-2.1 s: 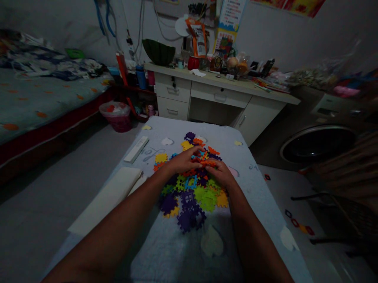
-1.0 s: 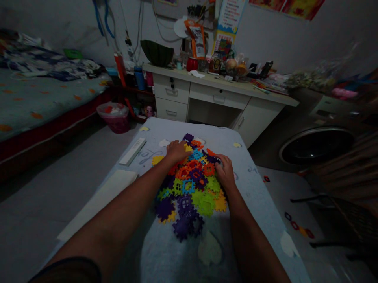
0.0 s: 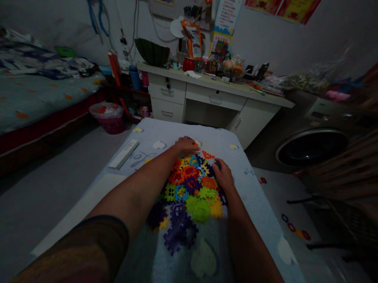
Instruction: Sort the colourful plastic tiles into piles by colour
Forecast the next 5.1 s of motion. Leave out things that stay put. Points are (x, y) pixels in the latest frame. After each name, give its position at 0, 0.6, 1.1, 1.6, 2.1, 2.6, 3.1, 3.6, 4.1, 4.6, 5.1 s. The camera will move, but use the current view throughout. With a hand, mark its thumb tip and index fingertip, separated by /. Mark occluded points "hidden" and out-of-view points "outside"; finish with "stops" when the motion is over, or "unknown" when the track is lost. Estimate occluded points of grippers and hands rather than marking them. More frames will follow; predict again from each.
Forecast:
pile of colourful plastic tiles: (189, 186) (188, 187) (184, 187) (186, 184) (185, 179) (184, 182) (185, 184) (184, 181) (182, 165) (179, 165) (183, 169)
left hand: (199, 150)/(195, 143) (185, 169)/(187, 163) (160, 225)/(165, 178) (178, 200)/(179, 173) (172, 170)/(179, 162) (175, 214)/(170, 178) (172, 237)/(176, 192) (178, 206)/(180, 183) (177, 173)/(173, 152) (174, 178)/(160, 155) (179, 178)/(174, 157)
right hand: (214, 165)/(214, 159) (211, 167)/(209, 164) (212, 188)/(214, 168) (196, 191)/(197, 166) (189, 161)/(193, 154) (201, 165)/(207, 151) (200, 229)/(201, 184) (191, 200)/(188, 182) (183, 165)/(188, 150) (193, 149)/(195, 145) unknown

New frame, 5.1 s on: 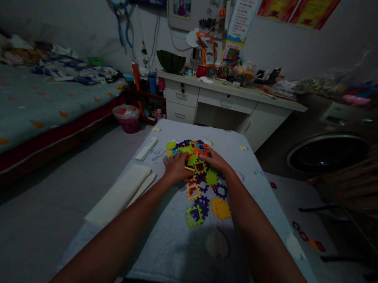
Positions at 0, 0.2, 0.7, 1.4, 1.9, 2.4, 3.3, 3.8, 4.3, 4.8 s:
pile of colourful plastic tiles: (196, 164) (199, 165) (201, 167) (196, 171) (197, 169) (201, 169) (203, 175) (200, 176) (193, 175) (192, 176)
left hand: (193, 172)/(188, 154) (196, 169)/(194, 154) (197, 163)/(198, 154) (186, 174)/(174, 154) (192, 167)/(185, 147) (199, 149)/(194, 139) (195, 149)/(189, 144) (199, 166)/(201, 162) (185, 172)/(185, 163) (179, 198)/(177, 166)

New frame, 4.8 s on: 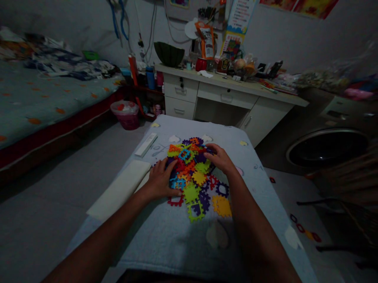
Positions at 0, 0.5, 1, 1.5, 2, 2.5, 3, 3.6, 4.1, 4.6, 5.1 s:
pile of colourful plastic tiles: (193, 171) (194, 168) (197, 172) (197, 174) (197, 167) (199, 165) (200, 170) (198, 173) stops
left hand: (180, 193)/(177, 162) (189, 176)/(183, 154) (195, 177)/(195, 157) (181, 196)/(186, 167) (190, 176)/(191, 155) (199, 159)/(194, 147) (192, 151)/(189, 148) (201, 147)/(194, 141) (205, 161)/(201, 161) (190, 179)/(188, 159) (184, 198)/(185, 167)
right hand: (204, 154)/(204, 147) (202, 155)/(205, 147) (211, 160)/(207, 151) (205, 185)/(208, 160) (204, 163)/(205, 151) (220, 157)/(212, 151) (225, 162)/(222, 162) (214, 224)/(214, 182) (209, 195)/(211, 173) (215, 160)/(214, 151) (193, 178)/(198, 156)

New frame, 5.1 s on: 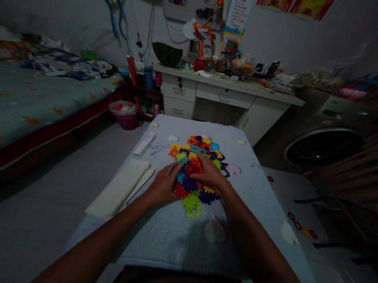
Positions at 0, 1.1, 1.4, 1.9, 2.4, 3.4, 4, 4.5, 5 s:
pile of colourful plastic tiles: (194, 171) (198, 168) (196, 169) (197, 167) (197, 160) (194, 160) stops
lime green frame tile: (194, 208) (194, 208) (194, 208) (194, 208) (194, 208) (196, 206) (181, 153) hidden hidden
left hand: (183, 196)/(183, 166) (183, 157)/(182, 143) (186, 202)/(181, 166) (193, 195)/(196, 174) (197, 157)/(199, 144) (194, 217)/(198, 200) (183, 156)/(186, 146) (183, 155)/(180, 150) (180, 150)/(179, 145)
right hand: (192, 177)/(196, 154) (214, 151)/(215, 147) (215, 190)/(220, 162) (209, 188)/(210, 169) (205, 154)/(204, 147) (203, 204)/(199, 187) (199, 148)/(200, 140) (214, 142)/(214, 138) (194, 140)/(191, 139)

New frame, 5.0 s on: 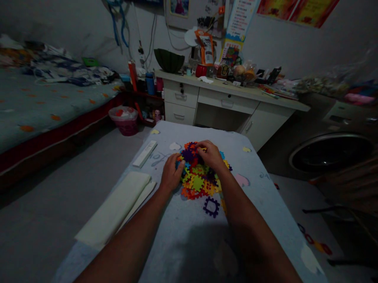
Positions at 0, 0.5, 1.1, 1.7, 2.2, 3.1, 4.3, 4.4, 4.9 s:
pile of colourful plastic tiles: (198, 171) (198, 172) (198, 175) (199, 174) (199, 174) (199, 176) (198, 179) stops
left hand: (183, 161)/(183, 155) (189, 167)/(186, 158) (183, 161)/(181, 154) (185, 163)/(185, 157) (187, 164)/(186, 156) (185, 163)/(185, 159) (180, 161)/(181, 160) stops
right hand: (198, 150)/(195, 148) (189, 145)/(191, 140) (195, 163)/(188, 155) (217, 153)/(215, 146) (208, 156)/(207, 153) (215, 150)/(213, 146) (221, 170)/(211, 169) (224, 170)/(215, 170) (191, 150)/(185, 147)

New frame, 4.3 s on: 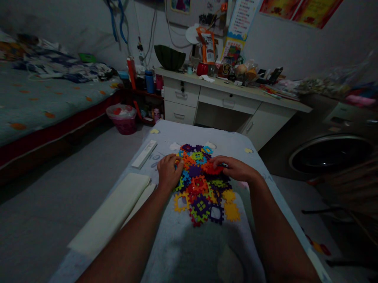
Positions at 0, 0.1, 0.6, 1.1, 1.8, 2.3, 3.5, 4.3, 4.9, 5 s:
left hand: (182, 162)/(182, 161) (181, 161)/(181, 160) (182, 160)/(184, 158) (182, 159)/(181, 154) (183, 160)/(183, 155) (185, 162)/(184, 156) (179, 157)/(181, 156) (183, 160)/(181, 156) (177, 156)/(181, 156) (176, 156)/(180, 156)
right hand: (225, 173)/(215, 171) (228, 172)/(219, 173) (192, 151)/(186, 147) (192, 159)/(188, 159) (196, 157)/(192, 157) (223, 153)/(218, 151) (195, 144)/(192, 149) (198, 157)/(191, 153) (215, 175)/(217, 172) (215, 175)/(216, 173)

